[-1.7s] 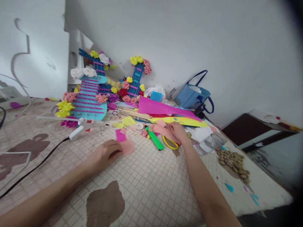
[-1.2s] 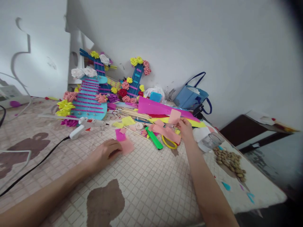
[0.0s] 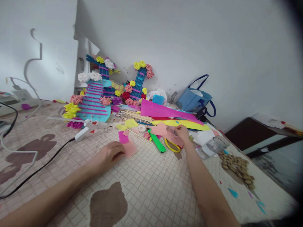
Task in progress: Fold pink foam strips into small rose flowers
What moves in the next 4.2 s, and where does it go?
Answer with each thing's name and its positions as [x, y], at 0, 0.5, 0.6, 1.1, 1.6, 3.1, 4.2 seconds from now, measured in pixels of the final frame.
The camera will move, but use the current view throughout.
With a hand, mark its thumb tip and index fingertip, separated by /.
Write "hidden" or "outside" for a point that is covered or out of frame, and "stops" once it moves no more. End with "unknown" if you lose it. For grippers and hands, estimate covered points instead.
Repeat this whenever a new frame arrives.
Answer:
pink foam square: [173, 128] [173, 124] [175, 122] [164, 127] [161, 132] [162, 130] [132, 147]

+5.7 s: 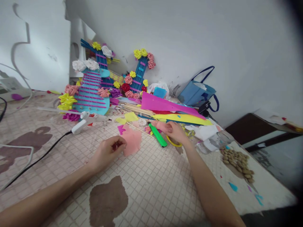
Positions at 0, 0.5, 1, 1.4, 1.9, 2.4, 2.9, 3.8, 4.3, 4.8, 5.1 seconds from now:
pink foam square: hidden hidden hidden hidden hidden [158, 128] [145, 139] [130, 149] [130, 150] [126, 155] [126, 155]
long pink foam strip: hidden [169, 127] [170, 121] [168, 121] [176, 130] stops
left hand: [124, 145]/[125, 147] [123, 146]/[126, 147] [124, 147]/[125, 148] [124, 146]/[125, 147] [123, 145]/[124, 146] [124, 146]/[125, 147] [129, 148]/[130, 141] [124, 146]/[121, 148] [122, 146]/[120, 145] [117, 141]/[117, 140] [119, 148]/[118, 148]
right hand: [168, 130]/[167, 127] [168, 127]/[169, 126] [172, 124]/[171, 120] [170, 124]/[168, 124] [143, 139]/[140, 138] [163, 127]/[161, 128] [148, 135]/[150, 137] [134, 149]/[139, 147] [136, 150]/[139, 150] [135, 166]/[130, 159] [137, 160]/[133, 161]

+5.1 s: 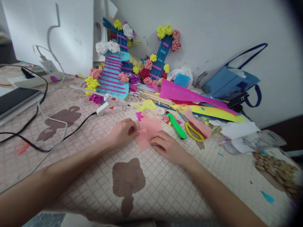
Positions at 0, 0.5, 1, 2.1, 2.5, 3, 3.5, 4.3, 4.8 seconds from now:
left hand: [137, 133]/[136, 133] [139, 130]/[141, 128] [138, 144]/[140, 147] [138, 149]/[140, 153] [139, 148]/[141, 152] [139, 148]/[141, 151] [138, 152]/[140, 156] [141, 150]/[141, 151] [143, 150]/[142, 150]
right hand: [154, 146]/[150, 147] [152, 148]/[150, 147] [150, 154]/[148, 148] [149, 150]/[149, 152] [147, 150]/[148, 152] [148, 149]/[148, 152] [149, 154]/[149, 155] [148, 151]/[147, 152] [147, 150]/[147, 151]

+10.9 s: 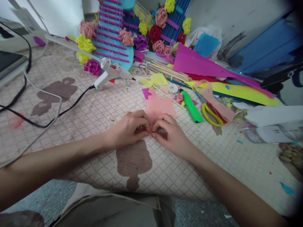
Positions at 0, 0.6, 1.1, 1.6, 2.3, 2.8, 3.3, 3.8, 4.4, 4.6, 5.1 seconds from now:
pink foam square: [151, 127] [150, 128] [151, 128] [151, 127] [151, 128] [151, 128] [150, 126] [152, 124] [150, 127] [149, 126] [158, 121]
left hand: [149, 133]/[149, 134] [150, 139]/[148, 134] [147, 134]/[148, 133] [149, 134]/[148, 133] [149, 134]/[148, 133] [145, 133]/[148, 134] [145, 129]/[147, 130] [152, 136]/[150, 133] [144, 121]/[145, 115] [145, 120]/[143, 117] [155, 119]/[157, 112]
right hand: [156, 133]/[154, 133] [156, 135]/[154, 134] [152, 136]/[154, 134] [155, 132]/[154, 132] [154, 133]/[154, 132] [151, 136]/[153, 133] [149, 134]/[153, 133] [157, 131]/[156, 128] [161, 127]/[157, 125] [160, 124]/[159, 118] [163, 119]/[166, 110]

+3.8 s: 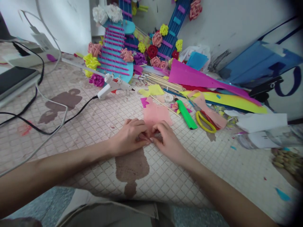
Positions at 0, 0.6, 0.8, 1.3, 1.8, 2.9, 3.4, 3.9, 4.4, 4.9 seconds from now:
pink foam square: [149, 131] [147, 134] [147, 133] [155, 128] [148, 137] [148, 132] [146, 137] stops
left hand: [149, 142]/[147, 139] [142, 128]/[143, 123] [143, 127]/[141, 125] [152, 127]/[153, 120] [144, 133]/[150, 126] [140, 138]/[142, 140] [139, 141]/[139, 141] [138, 143]/[140, 145] [137, 142]/[140, 145] [141, 141]/[140, 143]
right hand: [154, 137]/[153, 135] [157, 134]/[154, 132] [157, 131]/[156, 125] [159, 126]/[162, 118] [164, 133]/[155, 132] [157, 142]/[153, 139] [155, 143]/[152, 143] [154, 147]/[150, 149] [153, 147]/[150, 149] [150, 144]/[149, 147]

